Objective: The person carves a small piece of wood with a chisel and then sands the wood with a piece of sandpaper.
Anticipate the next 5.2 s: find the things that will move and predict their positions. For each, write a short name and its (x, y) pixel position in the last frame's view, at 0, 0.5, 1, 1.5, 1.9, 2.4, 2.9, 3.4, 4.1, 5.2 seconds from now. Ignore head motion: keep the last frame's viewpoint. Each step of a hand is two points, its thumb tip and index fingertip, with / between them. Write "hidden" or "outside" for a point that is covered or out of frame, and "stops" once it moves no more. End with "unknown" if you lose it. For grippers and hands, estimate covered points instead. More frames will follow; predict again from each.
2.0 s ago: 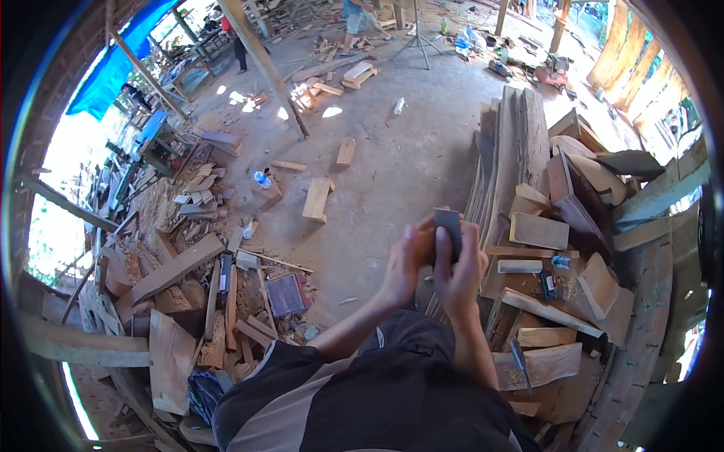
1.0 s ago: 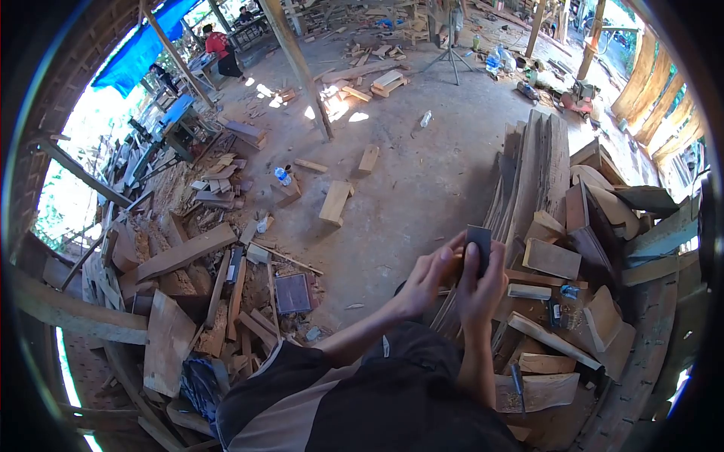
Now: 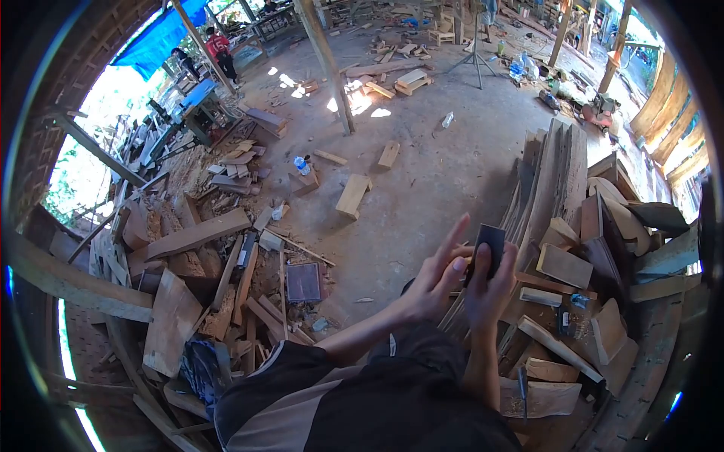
small carved yellow wood block: (462, 259) (441, 259) (452, 257) (436, 228) (441, 238) (465, 253) (448, 246) (436, 253) (440, 252) (451, 260)
dark folded sandpaper: (489, 249) (464, 253) (474, 245) (501, 254) (471, 246) (492, 244) (483, 249) (464, 259) (464, 259) (477, 265)
left hand: (459, 256)/(454, 214) (440, 244)/(431, 207) (449, 238)/(439, 203) (401, 187)/(448, 208) (406, 193)/(450, 212) (474, 280)/(480, 234) (456, 238)/(452, 220) (416, 212)/(441, 227) (435, 233)/(454, 242) (456, 244)/(461, 258)
right hand: (482, 247)/(488, 246) (464, 244)/(470, 245) (469, 240)/(476, 240) (507, 246)/(504, 243) (466, 246)/(479, 233) (485, 242)/(501, 235) (478, 249)/(490, 238) (463, 262)/(470, 248) (460, 260)/(470, 246) (474, 263)/(481, 256)

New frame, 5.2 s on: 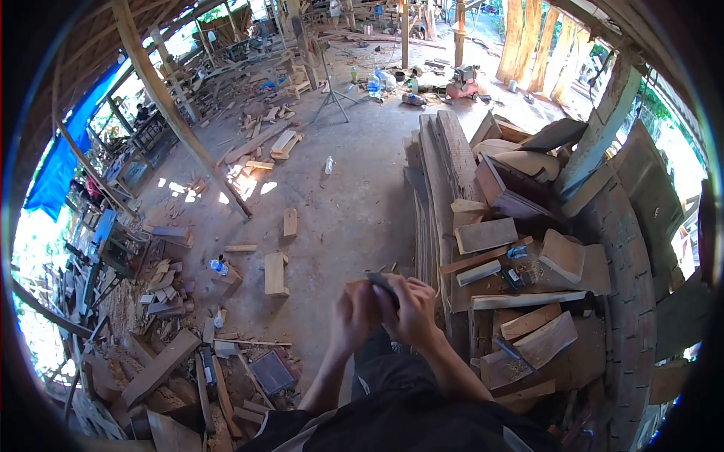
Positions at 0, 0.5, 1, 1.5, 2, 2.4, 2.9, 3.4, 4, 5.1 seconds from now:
small carved yellow wood block: (361, 297) (384, 303) (369, 284) (377, 280) (344, 271) (345, 277) (342, 282) (360, 292) (364, 291) (354, 294)
dark folded sandpaper: (384, 289) (392, 272) (386, 280) (398, 266) (424, 249) (394, 266) (371, 277) (379, 276) (386, 279) (361, 278)
left hand: (357, 282)/(370, 290) (381, 287)/(391, 294) (357, 266)/(370, 275) (370, 265)/(381, 270) (354, 259)/(351, 260) (328, 259)/(345, 263) (325, 264)/(340, 269) (345, 272)/(360, 276) (347, 267)/(364, 275) (334, 263)/(353, 273)
right hand: (381, 289)/(384, 280) (390, 274)/(392, 264) (386, 278)/(386, 267) (390, 267)/(391, 258) (416, 252)/(420, 241) (386, 270)/(389, 258) (365, 277)/(367, 270) (376, 274)/(379, 270) (378, 277)/(383, 272) (360, 273)/(372, 278)

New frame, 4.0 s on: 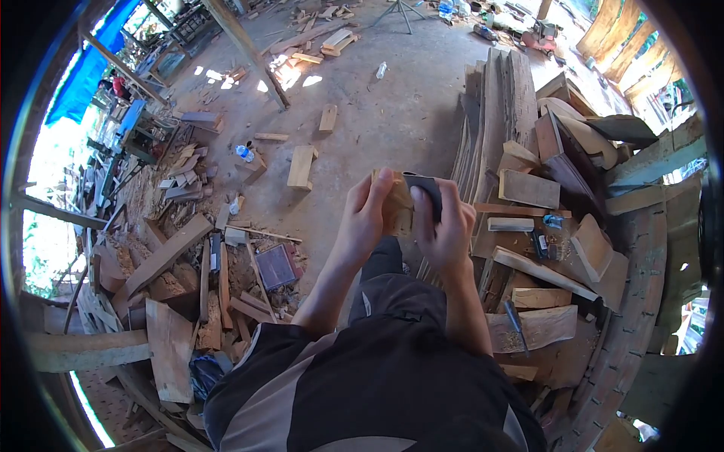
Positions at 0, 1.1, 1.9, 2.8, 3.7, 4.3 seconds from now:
small carved yellow wood block: (394, 202) (382, 202) (365, 183) (400, 199) (352, 171) (336, 198)
dark folded sandpaper: (424, 195) (396, 186) (439, 187) (420, 174) (481, 205) (540, 228)
left hand: (382, 170)/(399, 184) (368, 161)/(387, 178) (348, 145)/(365, 155) (392, 159)/(412, 170) (346, 141)/(351, 146) (320, 172)/(334, 182)
right hand: (416, 190)/(423, 187) (397, 179)/(408, 189) (437, 174)/(446, 178) (420, 166)/(429, 178) (478, 208)/(487, 211) (544, 215)/(543, 214)

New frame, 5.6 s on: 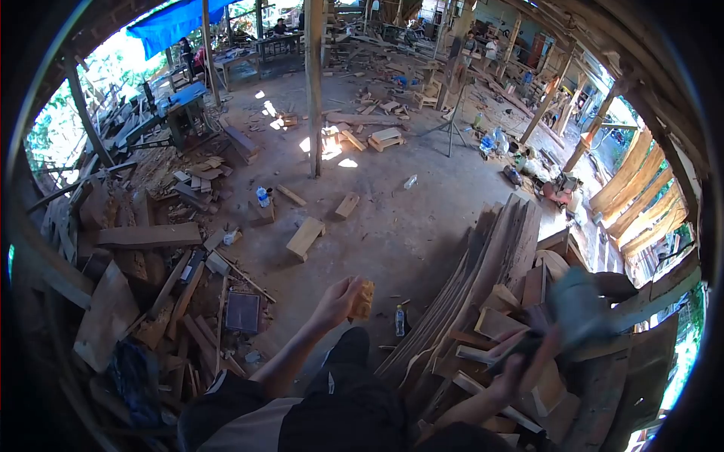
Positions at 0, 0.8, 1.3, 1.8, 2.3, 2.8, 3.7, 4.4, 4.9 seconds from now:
small carved yellow wood block: (361, 299) (339, 304) (355, 305) (356, 305) (364, 304) (376, 306) (420, 296) (422, 294) (426, 307)
dark folded sandpaper: (516, 353) (533, 331) (537, 347) (515, 351) (511, 339) (484, 326) (490, 304) (457, 309) (456, 320)
blue cloth: (579, 307) (511, 314) (532, 303) (525, 351) (507, 360) stops
left hand: (358, 276)/(363, 289) (334, 280)/(341, 294) (352, 281)/(355, 295) (355, 282)/(357, 296) (375, 300)/(369, 300) (385, 305)/(381, 301) (411, 273)/(424, 279) (411, 268)/(437, 273) (421, 282)/(431, 301)
right hand: (519, 363)/(534, 320) (520, 335)/(532, 316) (543, 337)/(551, 315) (511, 351)/(517, 348) (500, 344)/(526, 329) (469, 329)/(491, 314) (482, 306)/(493, 286) (449, 307)/(470, 284) (451, 302)/(468, 313)

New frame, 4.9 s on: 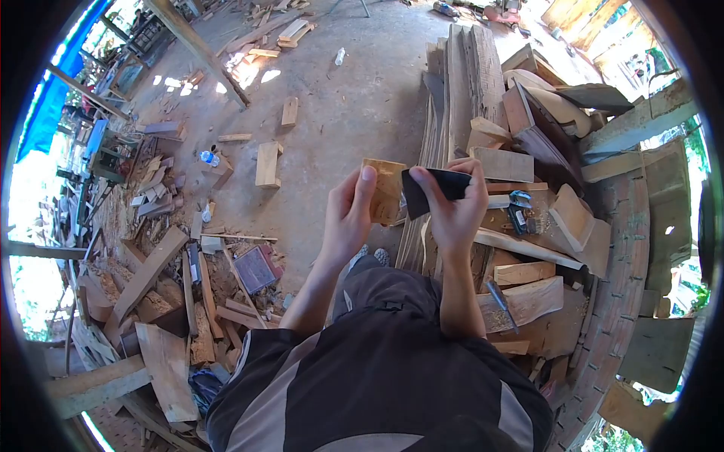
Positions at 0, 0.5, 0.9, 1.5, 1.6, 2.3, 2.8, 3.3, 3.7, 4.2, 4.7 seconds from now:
small carved yellow wood block: (384, 190) (392, 196) (399, 203) (389, 193) (390, 194) (398, 192) (504, 241) (546, 278) (532, 336) (541, 327) (541, 318)
dark folded sandpaper: (431, 189) (426, 192) (425, 189) (421, 197) (424, 194) (428, 209) (534, 260) (543, 309) (538, 360) (539, 352) (531, 387)
left hand: (361, 164)/(389, 178) (385, 179)/(385, 192) (393, 186)/(393, 200) (380, 177)/(383, 193) (381, 179)/(383, 193) (392, 174)/(392, 189) (516, 226)/(499, 235) (561, 267)/(541, 271) (550, 327)/(532, 328) (559, 318)/(538, 320) (560, 304)/(548, 310)
right hand: (413, 169)/(443, 175) (418, 169)/(445, 186) (415, 170)/(442, 187) (418, 190)/(430, 185) (421, 186)/(433, 179) (430, 199)/(437, 196) (536, 255)/(546, 258) (543, 306)/(553, 310) (538, 356)/(548, 362) (538, 350)/(547, 357) (544, 383)/(549, 388)

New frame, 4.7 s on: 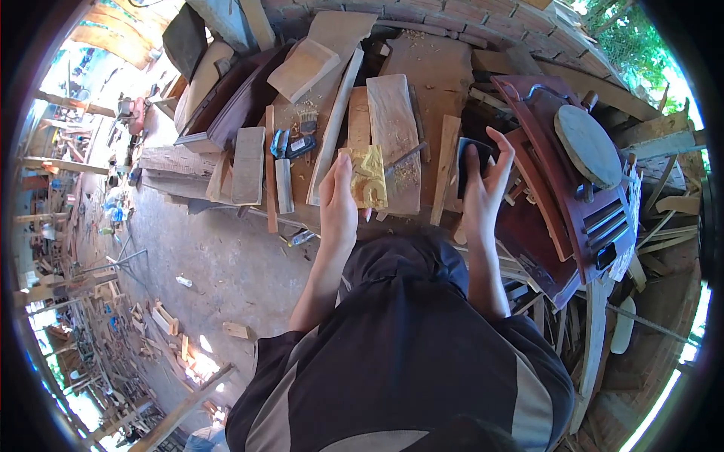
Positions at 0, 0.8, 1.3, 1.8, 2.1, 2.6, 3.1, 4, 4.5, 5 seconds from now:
small carved yellow wood block: (365, 176) (369, 162) (363, 163) (369, 193) (366, 194) (342, 192) (347, 204) (334, 200) (340, 207) (335, 213)
dark folded sandpaper: (474, 166) (442, 181) (430, 186) (418, 169) (406, 165) (383, 180) (379, 159) (364, 144) (372, 158) (362, 153)
left hand: (342, 157)/(360, 159) (346, 167)/(366, 155) (361, 174)/(366, 153) (381, 195)/(362, 167) (382, 186)/(372, 175) (355, 178)/(343, 169) (358, 191)/(347, 182) (345, 183)/(334, 174) (351, 190)/(339, 183) (340, 196)/(330, 189)
right hand: (471, 146)/(483, 133) (437, 176)/(434, 165) (426, 176)/(423, 173) (415, 162)/(426, 155) (401, 163)/(416, 157) (380, 177)/(393, 178) (373, 155)/(378, 152) (360, 149)/(365, 138) (364, 156)/(371, 152) (357, 157)/(361, 148)

